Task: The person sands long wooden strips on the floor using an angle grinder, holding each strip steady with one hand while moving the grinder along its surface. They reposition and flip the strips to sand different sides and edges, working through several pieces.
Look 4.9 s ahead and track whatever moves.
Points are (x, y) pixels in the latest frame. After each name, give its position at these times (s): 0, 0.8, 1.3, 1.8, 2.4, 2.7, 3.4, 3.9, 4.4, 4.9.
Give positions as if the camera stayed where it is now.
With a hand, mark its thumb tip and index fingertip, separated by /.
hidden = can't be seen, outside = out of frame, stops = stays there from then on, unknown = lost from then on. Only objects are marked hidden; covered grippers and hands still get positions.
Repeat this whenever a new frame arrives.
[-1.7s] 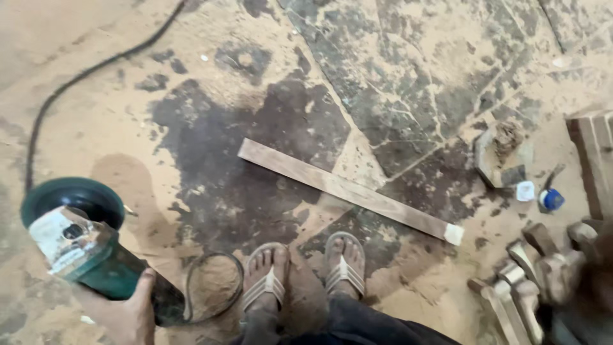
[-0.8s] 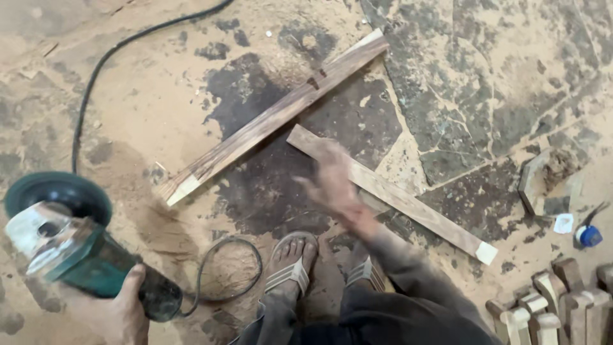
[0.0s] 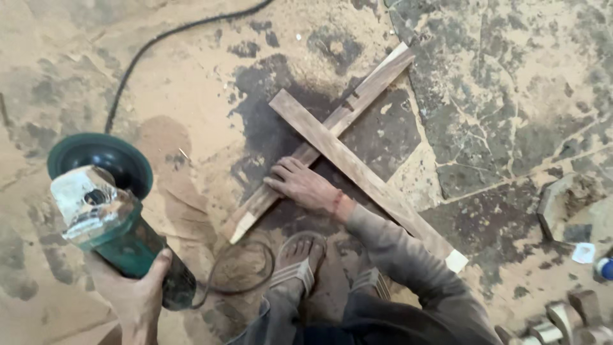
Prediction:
green angle grinder: (115, 228) (90, 230) (255, 169) (259, 173) (272, 160) (271, 164) (274, 160) (284, 151) (271, 160) (271, 160)
wooden strip with pale square tip: (366, 180) (385, 184) stops
thick streaked wooden strip with dark notches: (320, 140) (329, 152) stops
left hand: (166, 250)/(107, 234) (127, 282)/(78, 239) (259, 192)/(243, 141) (266, 190)/(256, 155) (272, 182)/(265, 156) (272, 186)/(262, 153) (277, 186)/(249, 142) (280, 180)/(260, 140) (272, 184)/(248, 140) (277, 172)/(269, 143)
right hand: (268, 184)/(243, 166) (364, 184)/(381, 157) (351, 186)/(367, 160) (352, 196)/(367, 168) (353, 191)/(370, 168) (354, 193)/(369, 169) (353, 191)/(369, 168) (351, 186)/(370, 170) (349, 181)/(370, 159) (349, 181)/(369, 161)

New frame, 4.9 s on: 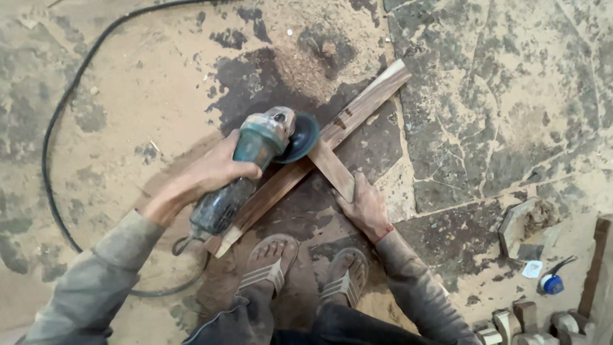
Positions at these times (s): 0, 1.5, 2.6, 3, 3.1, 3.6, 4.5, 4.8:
green angle grinder: (251, 159) (245, 168) (266, 170) (245, 171) (260, 175) (270, 160) (253, 158) (246, 145)
left hand: (256, 175)/(250, 140) (246, 190)/(243, 151) (258, 201)/(244, 148) (249, 195)/(235, 147) (254, 208)/(239, 155) (261, 196)/(243, 141) (261, 174)/(255, 132) (253, 158)/(259, 131)

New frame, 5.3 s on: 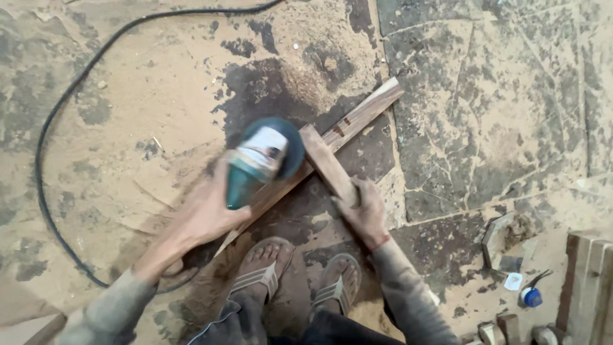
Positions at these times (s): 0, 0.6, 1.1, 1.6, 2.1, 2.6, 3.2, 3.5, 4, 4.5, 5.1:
green angle grinder: (249, 174) (226, 181) (257, 167) (250, 178) (266, 170) (270, 159) (253, 178) (250, 167) (245, 174) (262, 166) (258, 163)
wooden strip with pale square tip: (357, 204) (377, 204) stops
left hand: (246, 212)/(228, 146) (232, 200)/(229, 163) (261, 185)/(254, 146) (258, 194)/(249, 150) (261, 194)/(238, 150) (267, 185)/(250, 146) (260, 200)/(234, 155) (257, 181)/(251, 145) (253, 181)/(257, 151) (261, 190)/(241, 144) (262, 188)/(244, 138)
right hand: (329, 193)/(346, 169) (357, 162)/(358, 168) (356, 163)/(359, 166) (357, 167)/(361, 167) (357, 165)/(360, 166) (357, 165)/(363, 163) (358, 165)/(359, 167) (356, 163)/(361, 163) (356, 165)/(357, 170) (356, 163)/(359, 165) (355, 162)/(358, 163)

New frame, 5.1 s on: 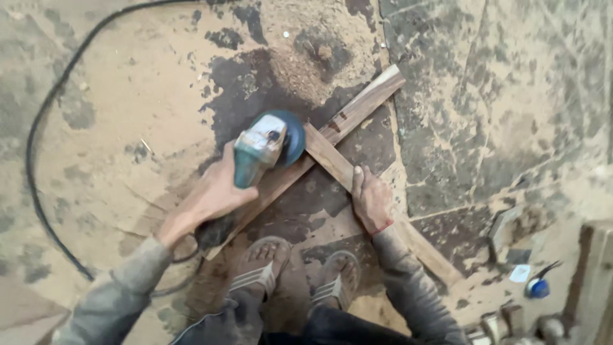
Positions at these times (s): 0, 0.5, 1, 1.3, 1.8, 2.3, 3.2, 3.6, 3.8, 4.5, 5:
green angle grinder: (252, 161) (236, 173) (242, 152) (262, 161) (256, 166) (284, 197) (304, 203) (265, 155) (246, 149) (300, 191) (163, 192)
wooden strip with pale square tip: (378, 204) (376, 204) (379, 206) (380, 206) (379, 205) (374, 204) (373, 202) (375, 203) (375, 203) (375, 202) (412, 212)
left hand: (256, 187)/(236, 135) (241, 200)/(215, 150) (249, 161)/(253, 143) (259, 188)/(244, 141) (258, 196)/(239, 145) (271, 227)/(264, 168) (289, 233)/(284, 173) (270, 181)/(256, 130) (257, 157)/(260, 132) (284, 223)/(278, 163) (185, 225)/(150, 190)
right hand: (353, 157)/(357, 157) (353, 157)/(356, 160) (354, 156)/(355, 162) (359, 157)/(358, 160) (373, 157)/(367, 162) (374, 160)/(363, 168) (405, 155)/(382, 150) (396, 154)/(374, 156) (392, 153)/(371, 158) (386, 159)/(371, 155) (416, 230)/(411, 198)

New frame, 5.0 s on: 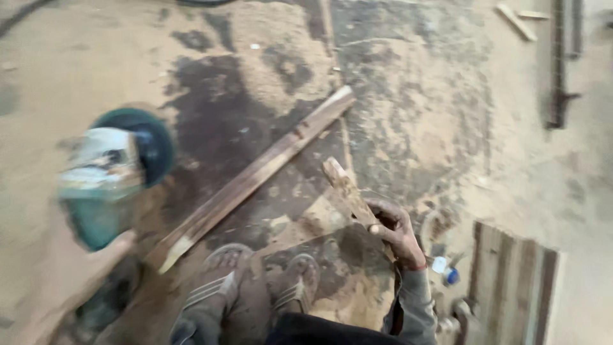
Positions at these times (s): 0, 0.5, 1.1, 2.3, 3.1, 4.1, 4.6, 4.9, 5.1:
green angle grinder: (103, 196) (123, 199) (183, 207) (195, 216) (207, 216) (214, 202) (199, 215) (205, 248) (184, 233)
wooden strip with pale square tip: (364, 213) (381, 217) (338, 207) (339, 214) (336, 213) (334, 217) (337, 221) (352, 202) (371, 199)
left hand: (132, 235)/(85, 195) (147, 239)/(95, 200) (178, 216)/(198, 209) (188, 232)/(205, 216) (213, 247)/(181, 209) (214, 240)/(182, 199) (201, 234)/(207, 205) (199, 256)/(215, 224) (189, 249)/(185, 218)
right hand: (370, 228)/(362, 202) (388, 221)/(365, 198) (324, 192)/(319, 189) (324, 199)/(318, 196) (308, 191)/(307, 186) (307, 195)/(306, 192) (324, 206)/(319, 201) (356, 192)/(347, 193) (381, 191)/(367, 193)

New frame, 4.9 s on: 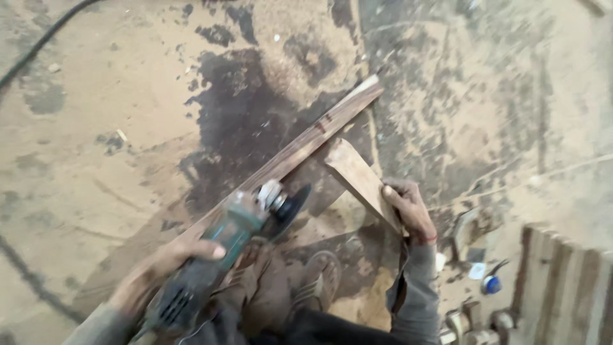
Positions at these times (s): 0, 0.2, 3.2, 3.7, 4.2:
green angle grinder: (226, 240) (209, 224) hidden hidden hidden
wooden strip with pale square tip: (378, 198) (399, 196) (409, 175) (438, 147) (372, 137)
left hand: (219, 248)/(237, 217) (212, 239)/(210, 209) unknown
right hand: (382, 188)/(374, 189) (410, 188)/(394, 190) (472, 257)/(499, 250) (462, 204)/(506, 195) (435, 214)/(440, 212)

